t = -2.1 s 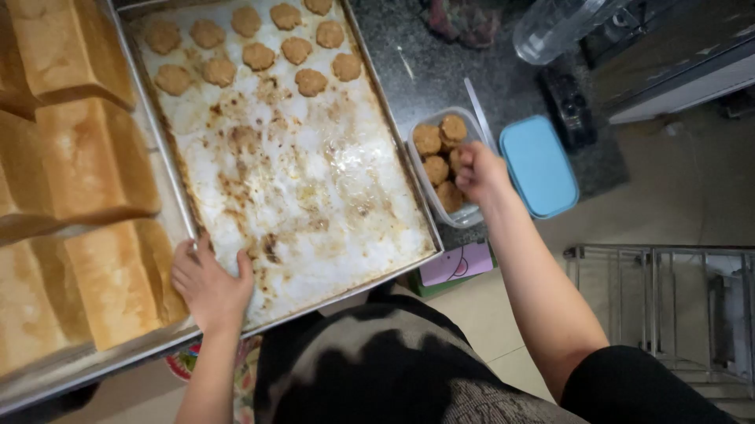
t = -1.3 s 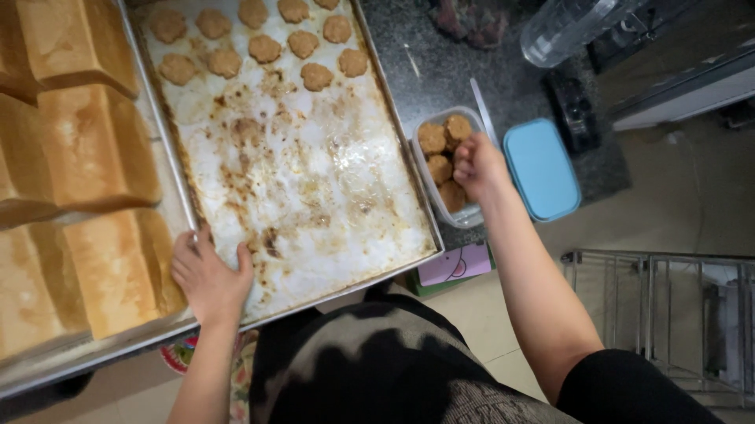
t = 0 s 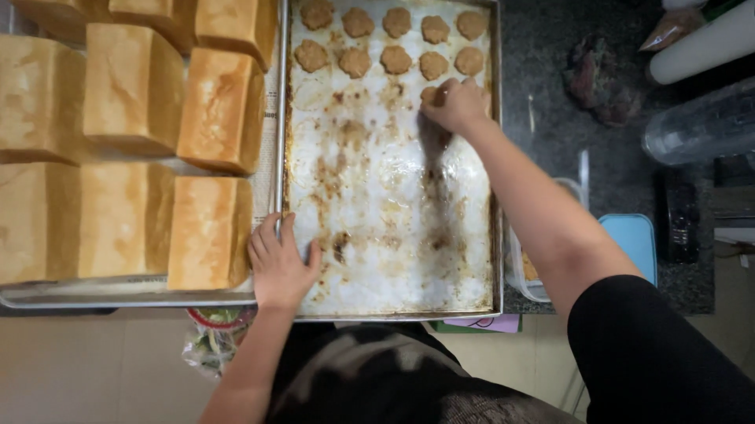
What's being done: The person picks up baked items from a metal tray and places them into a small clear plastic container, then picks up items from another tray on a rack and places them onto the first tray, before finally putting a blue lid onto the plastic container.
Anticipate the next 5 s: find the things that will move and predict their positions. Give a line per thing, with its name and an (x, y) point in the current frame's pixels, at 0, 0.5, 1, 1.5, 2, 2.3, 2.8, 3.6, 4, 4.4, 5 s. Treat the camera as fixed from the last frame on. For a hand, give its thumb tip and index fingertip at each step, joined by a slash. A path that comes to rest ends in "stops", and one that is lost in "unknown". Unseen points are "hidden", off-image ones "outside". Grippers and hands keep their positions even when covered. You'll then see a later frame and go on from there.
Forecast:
flower-shaped cookie: (432, 98) (463, 105) (473, 99) (469, 98) (460, 105) (514, 133) (543, 215) (536, 209) (534, 224) (534, 224) hidden
flower-shaped cookie: (475, 97) (474, 100) (474, 103) (470, 102) (462, 109) (515, 138) (557, 221) hidden hidden hidden hidden
dark reddish rag: (602, 82) (602, 82) (602, 82) (602, 82) (602, 82) (602, 82) (602, 82) (602, 82) (602, 82) (593, 48) (620, 85)
left hand: (313, 242)/(288, 215) (311, 242)/(287, 215) (314, 241)/(289, 214) (313, 241)/(288, 215) (315, 239)/(291, 213) (312, 236)/(287, 212) (312, 235)/(287, 208) (304, 229)/(280, 202) (304, 232)/(280, 203) (296, 236)/(272, 205) (272, 279)/(237, 266)
right hand: (423, 109)/(446, 93) (457, 101)/(469, 105) (478, 96)/(492, 83) (464, 107)/(483, 100) (461, 116)/(473, 103) (526, 142)/(532, 137) (534, 221)/(529, 228) (534, 206)/(539, 201) (587, 79)/(612, 65) (582, 72)/(588, 72) (456, 117)/(471, 82)

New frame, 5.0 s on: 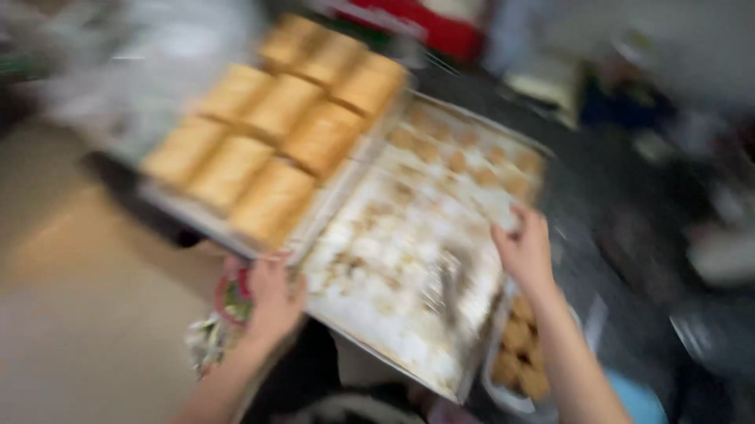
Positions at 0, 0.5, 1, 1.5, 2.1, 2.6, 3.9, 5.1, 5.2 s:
left hand: (304, 278)/(288, 253) (174, 306)/(142, 289) outside outside outside outside outside unknown
right hand: (495, 228)/(515, 209) (292, 253)/(299, 233) (2, 383)/(4, 362) outside outside outside outside outside outside

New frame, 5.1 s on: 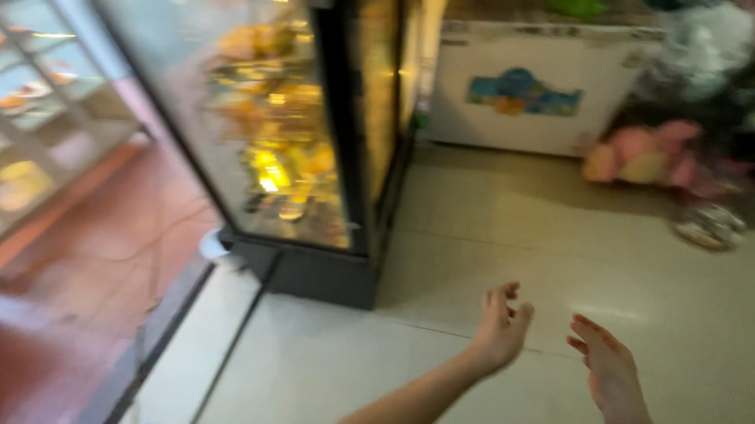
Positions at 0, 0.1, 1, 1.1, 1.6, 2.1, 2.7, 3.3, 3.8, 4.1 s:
left hand: (527, 308)/(514, 289) (558, 307)/(542, 285) outside outside outside outside outside outside outside outside
right hand: (573, 321)/(571, 320) (607, 336)/(602, 332) outside outside outside outside outside outside outside outside

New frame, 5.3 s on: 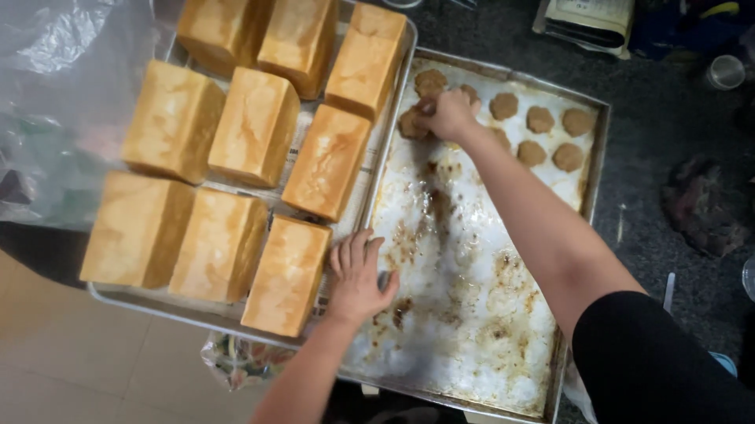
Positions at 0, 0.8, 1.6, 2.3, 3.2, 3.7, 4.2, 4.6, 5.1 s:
flower-shaped cookie: (413, 124) (410, 135) (639, 357) (608, 326) hidden hidden hidden hidden hidden
flower-shaped cookie: (426, 112) (413, 130) (653, 362) (628, 332) (633, 343) stops
flower-shaped cookie: (499, 140) (499, 140) (499, 140) (499, 140) (499, 140) (499, 140) (499, 140) (499, 140) (467, 148)
left hand: (394, 273)/(378, 238) (397, 274)/(380, 241) (383, 273)/(368, 244) (371, 273)/(355, 252) (370, 276)/(354, 256) (369, 273)/(352, 254) (364, 270)/(347, 241) stops
right hand: (415, 124)/(421, 110) (411, 148)/(421, 128) (634, 360)/(652, 363) (610, 332)/(630, 328) (608, 336)/(640, 334) (600, 332)/(636, 333) (585, 275)/(609, 259) (478, 176)/(492, 157) (458, 145)/(483, 134)

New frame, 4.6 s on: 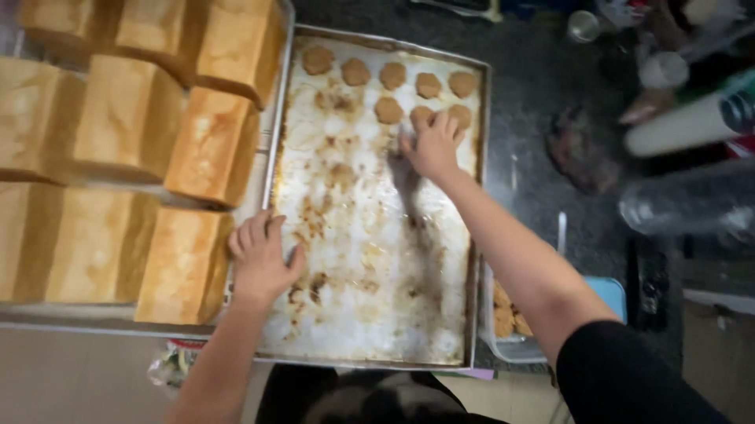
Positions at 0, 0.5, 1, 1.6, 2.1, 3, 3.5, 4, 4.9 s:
flower-shaped cookie: (388, 110) (381, 110) (424, 118) (425, 118) (420, 131) (530, 299) (512, 303) (514, 296) (495, 302)
flower-shaped cookie: (421, 115) (421, 115) (421, 115) (423, 122) (418, 135) (530, 303) (516, 308) (519, 301) hidden
flower-shaped cookie: (460, 115) (460, 115) (460, 115) (460, 115) (460, 115) (460, 115) (460, 115) (460, 115) (433, 115)
left hand: (300, 248)/(278, 217) (297, 248)/(279, 218) (299, 244)/(279, 215) (300, 244)/(280, 215) (299, 247)/(279, 217) (296, 245)/(276, 224) (293, 246)/(274, 225) (292, 243)/(271, 224) (280, 249)/(259, 221)
right hand: (402, 140)/(414, 120) (380, 112)/(403, 98) (426, 120)/(439, 117) (425, 126)/(437, 120) (423, 145)/(430, 135) (528, 309)/(538, 297) (508, 307)/(512, 296) (500, 296)/(515, 286) (435, 124)/(447, 112)

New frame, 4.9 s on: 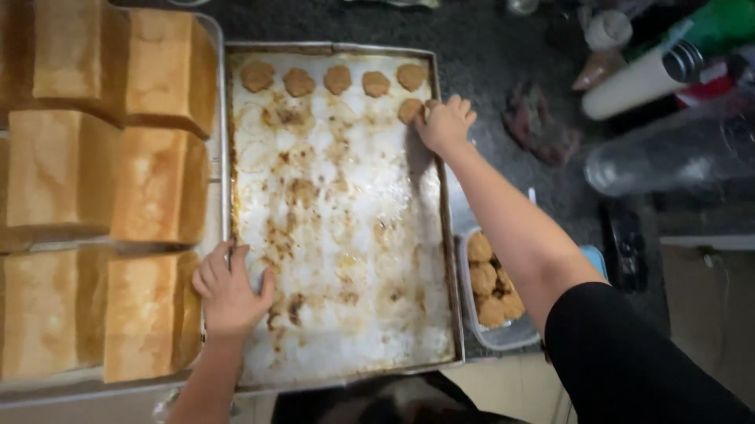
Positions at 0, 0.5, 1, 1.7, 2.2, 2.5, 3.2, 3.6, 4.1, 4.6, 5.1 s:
flower-shaped cookie: (410, 111) (423, 98) (425, 86) (410, 86) (535, 238) (531, 292) stops
flower-shaped cookie: (410, 77) (410, 77) (410, 77) (407, 91) (530, 242) (527, 294) (527, 296) (530, 291) hidden hidden hidden
left hand: (268, 271)/(243, 245) (264, 268)/(242, 245) (264, 268)/(245, 245) (265, 266)/(244, 242) (257, 264)/(236, 244) (261, 264)/(240, 247) (263, 260)/(245, 243) (262, 263)/(244, 246) (260, 265)/(241, 248) (259, 261)/(240, 244) (256, 259)/(238, 243)
right hand: (414, 118)/(425, 104) (418, 106)/(430, 100) (426, 90)/(437, 83) (413, 103)/(423, 89) (535, 249)/(546, 237) (530, 296)/(530, 295) (518, 292)/(533, 281) (507, 296)/(524, 285) (508, 306)/(525, 296) (497, 313)/(513, 309) (503, 292)/(516, 291)

